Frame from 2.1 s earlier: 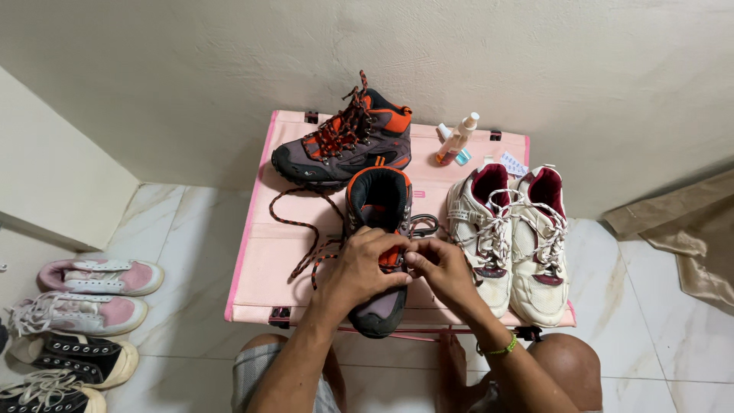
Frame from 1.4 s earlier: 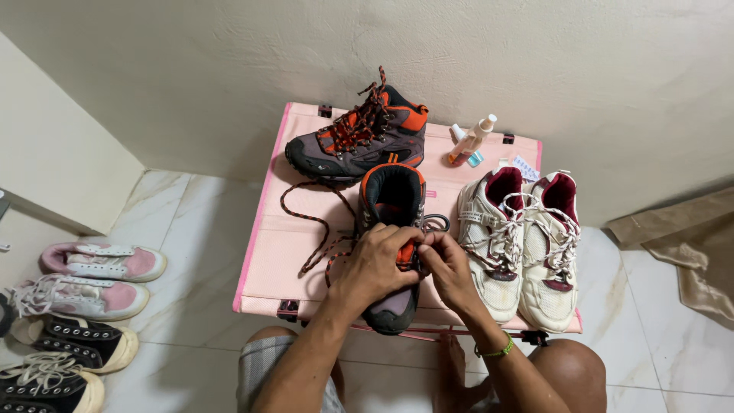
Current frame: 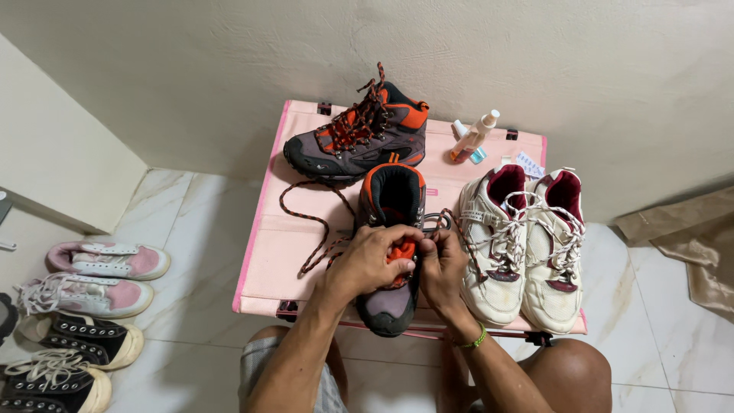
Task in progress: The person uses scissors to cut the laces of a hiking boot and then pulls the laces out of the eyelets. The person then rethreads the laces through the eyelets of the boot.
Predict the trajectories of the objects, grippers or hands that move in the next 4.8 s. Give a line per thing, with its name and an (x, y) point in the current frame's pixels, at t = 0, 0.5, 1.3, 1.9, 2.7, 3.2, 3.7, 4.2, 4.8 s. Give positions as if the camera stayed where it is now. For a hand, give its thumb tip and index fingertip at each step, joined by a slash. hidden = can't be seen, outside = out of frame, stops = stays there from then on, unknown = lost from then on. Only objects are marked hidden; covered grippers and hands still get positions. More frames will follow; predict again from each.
grey and orange hiking boot: (390, 245) (386, 245) (390, 247) (388, 248) (404, 242) (404, 242) (398, 244) (395, 247) (394, 240)
black and orange bootlace: (337, 242) (395, 267) (382, 264) (375, 263) (388, 250) (387, 247) (341, 230) stops
left hand: (416, 265)/(425, 236) (403, 243)/(417, 227) (350, 260)/(356, 249) (346, 238)/(353, 226) (367, 237)/(376, 234) (367, 241)/(375, 229) (426, 284)/(433, 235) (423, 287)/(428, 237) (419, 279)/(413, 238)
right hand: (430, 236)/(431, 243) (424, 232)/(423, 237) (434, 236)/(437, 237) (393, 263)/(396, 253) (407, 255)/(411, 244) (406, 253)/(415, 242) (420, 249)/(425, 241) (448, 227)/(445, 228) (438, 232)/(435, 230)

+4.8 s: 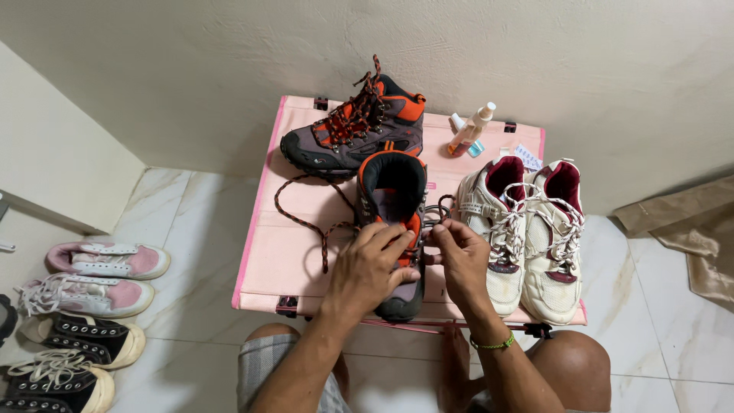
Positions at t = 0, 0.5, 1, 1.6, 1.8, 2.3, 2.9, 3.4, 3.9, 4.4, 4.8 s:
black and orange bootlace: (342, 227) (408, 255) (411, 255) (411, 254) (413, 252) (403, 257) (408, 258) (401, 258) (409, 256) (405, 257) (392, 255)
left hand: (419, 273)/(412, 232) (418, 278)/(413, 240) (418, 278)/(412, 240) (420, 278)/(410, 241) (417, 280)/(411, 242) (397, 251)/(395, 245) (414, 265)/(398, 249) (399, 285)/(402, 242) (405, 253)/(399, 248) (404, 249)/(400, 244) (353, 227)/(328, 241)
right hand: (437, 226)/(434, 224) (438, 223)/(436, 219) (433, 230)/(431, 225) (424, 230)/(423, 237) (440, 223)/(434, 226) (434, 231)/(429, 232) (431, 235)/(433, 226) (422, 239)/(425, 238) (423, 231)/(433, 218) (429, 226)/(430, 233) (431, 226)/(428, 235)

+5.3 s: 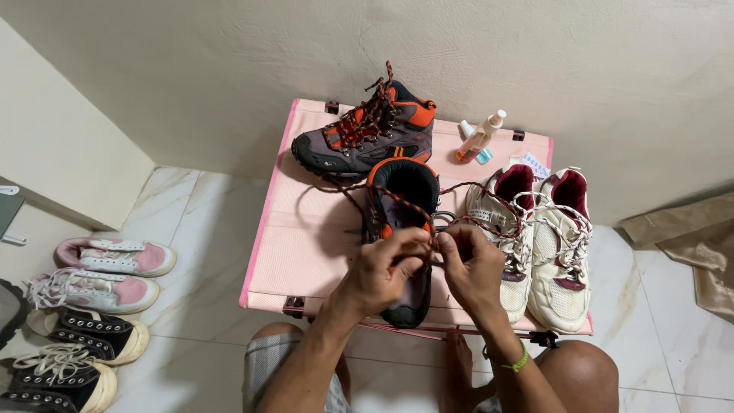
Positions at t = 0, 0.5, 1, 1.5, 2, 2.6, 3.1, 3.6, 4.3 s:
black and orange bootlace: (422, 220) (401, 251) (395, 259) (394, 262) (393, 262) (403, 234) (411, 237) (385, 238) (396, 239)
left hand: (424, 259)/(430, 235) (424, 274)/(422, 277) (374, 220)/(387, 216) (380, 218)/(394, 212) (380, 221)/(393, 218) (426, 238)/(426, 241) (397, 232)/(391, 216) (288, 186)/(262, 200) (359, 234)/(358, 228)
right hand: (441, 233)/(443, 235) (415, 280)/(422, 252) (436, 246)/(437, 225) (442, 247)/(443, 251) (481, 227)/(483, 221) (409, 255)/(402, 205) (462, 211)/(462, 209) (493, 213)/(496, 208) (556, 206)/(592, 198)

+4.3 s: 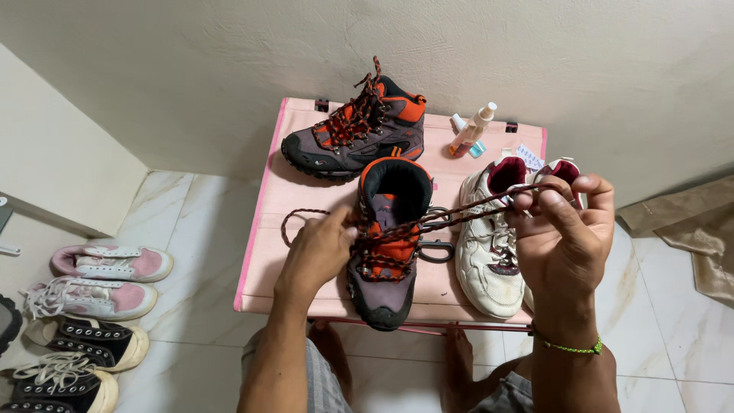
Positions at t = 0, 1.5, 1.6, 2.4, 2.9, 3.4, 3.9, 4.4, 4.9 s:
black and orange bootlace: (388, 236) (392, 229) (395, 227) (389, 240) (389, 236) (398, 233) (398, 244) (367, 229) (362, 225)
left hand: (351, 232)/(350, 226) (401, 233)/(391, 227) (395, 236)/(395, 232) (405, 261)/(401, 227) (353, 210)/(367, 208) (390, 241)/(383, 241) (397, 263)/(405, 251) (349, 207)/(339, 207) (322, 194)/(284, 209)
right hand: (546, 198)/(582, 188) (418, 241)/(439, 218) (419, 235)/(437, 212) (407, 242)/(399, 219) (421, 240)/(421, 234) (406, 255)/(401, 224) (408, 250)/(394, 198) (391, 233)/(392, 227) (397, 231)/(397, 226)

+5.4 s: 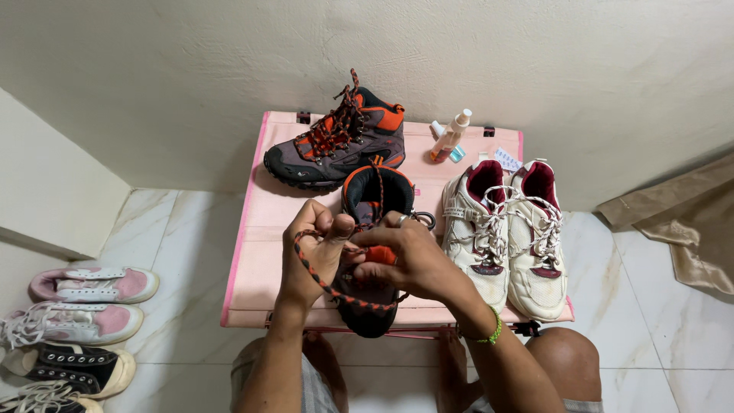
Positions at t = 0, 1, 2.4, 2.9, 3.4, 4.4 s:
black and orange bootlace: (342, 258) (351, 246) (374, 236) (371, 247) (381, 231) (397, 242)
left hand: (356, 215)/(334, 233) (418, 309)/(380, 296) (374, 243)/(368, 243) (364, 218)/(371, 243) (384, 219)/(388, 226) (393, 250)/(392, 256)
right hand: (358, 270)/(351, 242) (371, 230)/(378, 226) (367, 210)/(373, 205) (369, 259)/(367, 251) (386, 242)/(381, 235) (420, 230)/(411, 228)

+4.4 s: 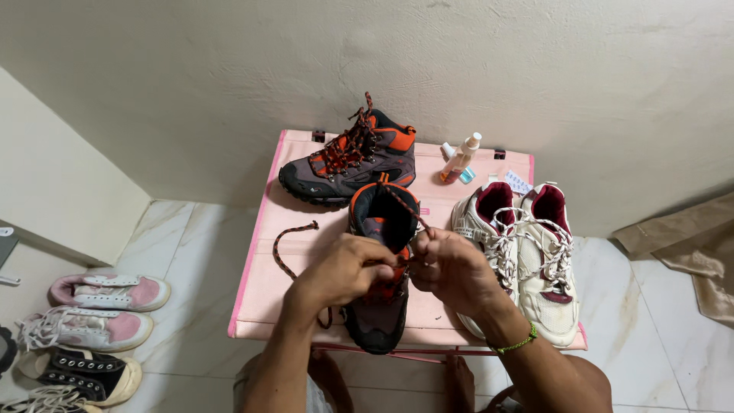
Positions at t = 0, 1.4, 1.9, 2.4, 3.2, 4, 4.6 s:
black and orange bootlace: (404, 257) (414, 269) (404, 282) (408, 280) (413, 283) (409, 282) (314, 302)
left hand: (399, 265)/(398, 271) (417, 264)/(419, 261) (402, 241)/(411, 222) (401, 234)/(408, 217) (405, 238)/(413, 222) (395, 237)/(401, 220) (390, 239)/(396, 225)
right hand: (427, 246)/(418, 244) (427, 263)/(425, 228) (414, 246)/(420, 238) (415, 257)/(413, 250) (413, 253)/(422, 261) (396, 259)/(401, 258) (401, 262)/(408, 264)

